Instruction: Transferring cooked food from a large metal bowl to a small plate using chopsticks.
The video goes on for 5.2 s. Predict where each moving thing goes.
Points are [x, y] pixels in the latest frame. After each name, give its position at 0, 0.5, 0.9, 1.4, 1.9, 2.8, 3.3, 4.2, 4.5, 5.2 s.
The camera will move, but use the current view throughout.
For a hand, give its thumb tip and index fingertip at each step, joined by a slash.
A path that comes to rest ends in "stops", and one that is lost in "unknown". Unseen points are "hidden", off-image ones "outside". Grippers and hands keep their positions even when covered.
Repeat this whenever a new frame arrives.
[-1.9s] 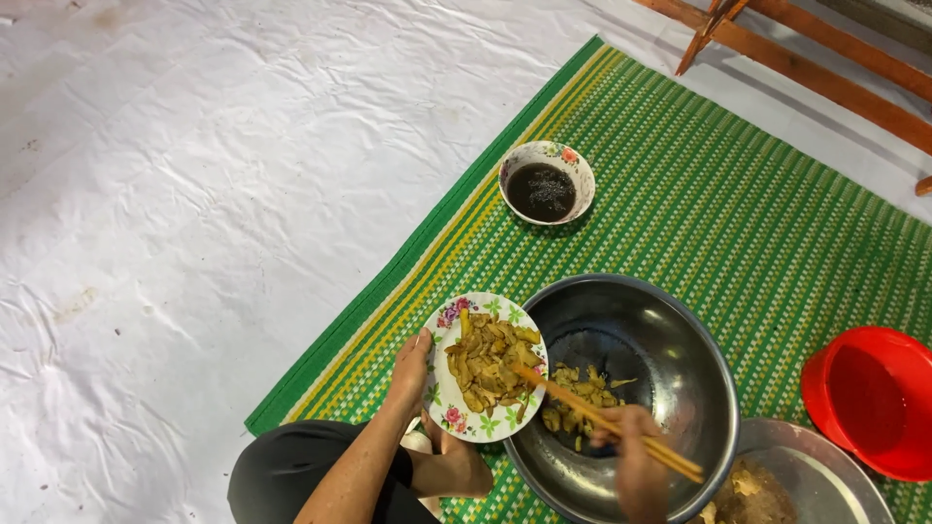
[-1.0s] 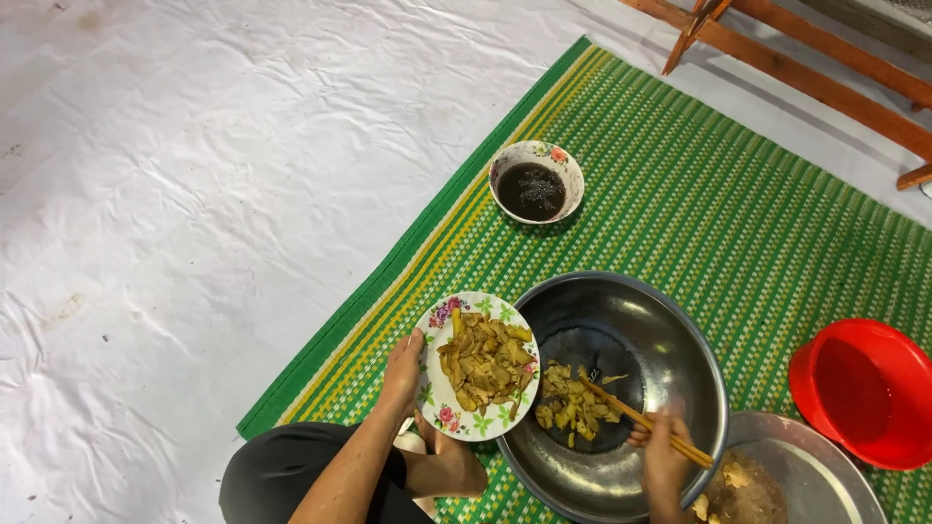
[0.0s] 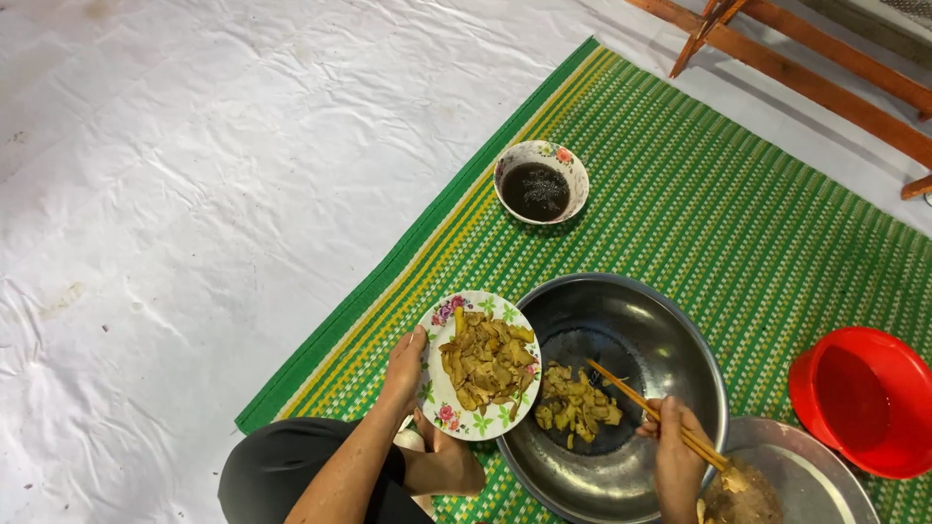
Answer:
pair of wooden chopsticks: [658, 415] [617, 422] [646, 424] [588, 401] [675, 438] [668, 444] [656, 432] [619, 418] [579, 413] [623, 424]
right hand: [672, 403]/[653, 403] [623, 413]/[616, 419] [677, 418]/[651, 418] [617, 390]/[590, 397] [681, 425]/[670, 435] [671, 431]/[662, 443] [670, 421]/[654, 425] [655, 415]/[622, 414] [592, 410]/[572, 403] [638, 413]/[619, 416]

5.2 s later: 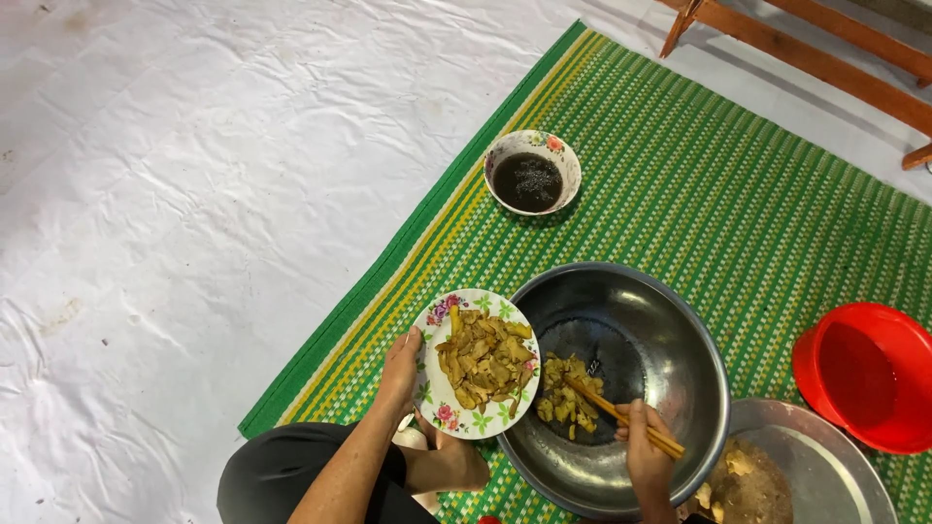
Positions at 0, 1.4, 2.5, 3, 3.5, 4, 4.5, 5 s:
pair of wooden chopsticks: [623, 418] [637, 414] [524, 389] [659, 429] [635, 435] [640, 424] [590, 427] [633, 432]
right hand: [638, 406]/[619, 410] [651, 407]/[637, 404] [538, 387]/[522, 388] [669, 416]/[655, 429] [638, 422]/[628, 428] [687, 417]/[648, 422] [616, 420]/[590, 425] [665, 421]/[629, 429]

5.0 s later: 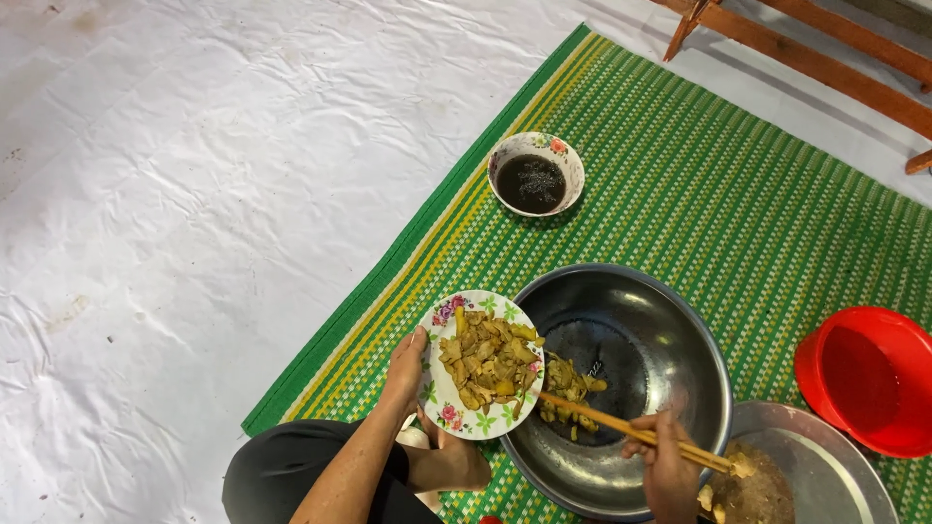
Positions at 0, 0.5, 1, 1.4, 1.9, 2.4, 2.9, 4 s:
pair of wooden chopsticks: [636, 431] [633, 425] [627, 416] [622, 413] [627, 411] [638, 419] [641, 425] [548, 394]
right hand: [668, 420]/[632, 428] [654, 417]/[636, 417] [648, 412]/[631, 413] [638, 410]/[625, 412] [646, 409]/[632, 410] [663, 412]/[637, 413] [673, 416]/[643, 421] [568, 385]/[547, 394]

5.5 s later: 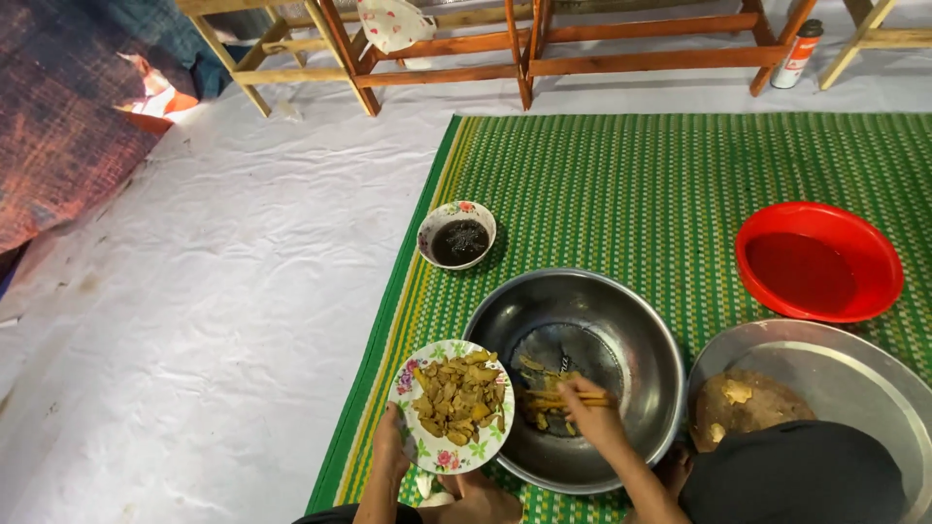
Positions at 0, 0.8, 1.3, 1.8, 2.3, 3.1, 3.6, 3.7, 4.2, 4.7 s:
small white floral plate: [450, 406] [454, 413] [457, 425] [451, 432] [449, 430] [449, 426] stops
pair of wooden chopsticks: [568, 397] [567, 388] [570, 384] [555, 388] [574, 400] [608, 391] [520, 413] [546, 398] [584, 399] [580, 399]
left hand: [388, 403]/[412, 401] [391, 413]/[411, 413] [391, 428]/[407, 424] [385, 444]/[402, 439] [384, 440]/[404, 435] [388, 437]/[401, 432] [394, 433]/[403, 428] [393, 431]/[405, 429] [392, 431]/[400, 431] [393, 432]/[399, 434]
right hand: [561, 388]/[556, 388] [565, 382]/[564, 385] [579, 374]/[568, 380] [577, 370]/[557, 387] [565, 386]/[569, 399] [616, 366]/[597, 388] [514, 402]/[507, 410] [544, 382]/[532, 397] [576, 383]/[573, 395] [571, 382]/[568, 399]

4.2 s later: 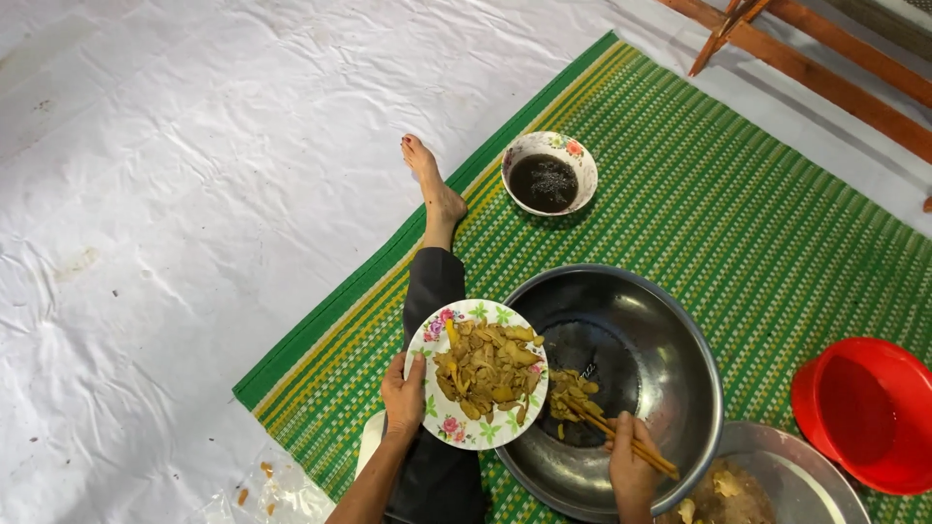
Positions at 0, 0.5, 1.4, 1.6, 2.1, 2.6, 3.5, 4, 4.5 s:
pair of wooden chopsticks: [622, 437] [623, 439] [631, 444] [616, 434] [652, 439] [608, 424] [645, 414] [629, 421] [626, 427]
right hand: [625, 418]/[610, 423] [626, 419]/[607, 428] [613, 431]/[617, 427] [610, 419]/[607, 419] [678, 425]/[642, 429] [627, 411]/[601, 417] [682, 400]/[641, 402] [630, 403]/[618, 408] [636, 409]/[619, 410]

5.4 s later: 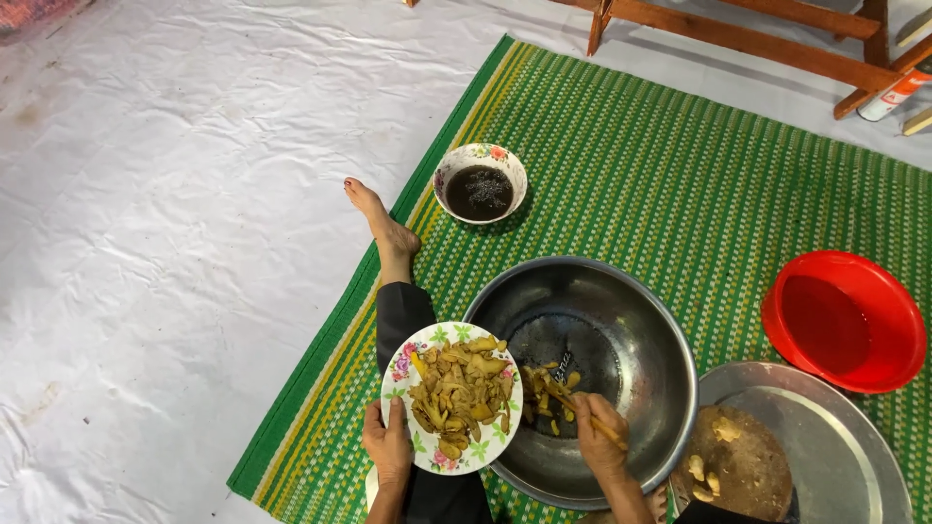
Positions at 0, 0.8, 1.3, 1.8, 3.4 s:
pair of wooden chopsticks: [585, 412] [609, 407] [641, 403] [572, 401] [635, 431]
right hand: [577, 400]/[573, 403] [636, 385]/[599, 400] [649, 380]/[632, 394] [566, 391]/[562, 393] [616, 410]/[612, 423]

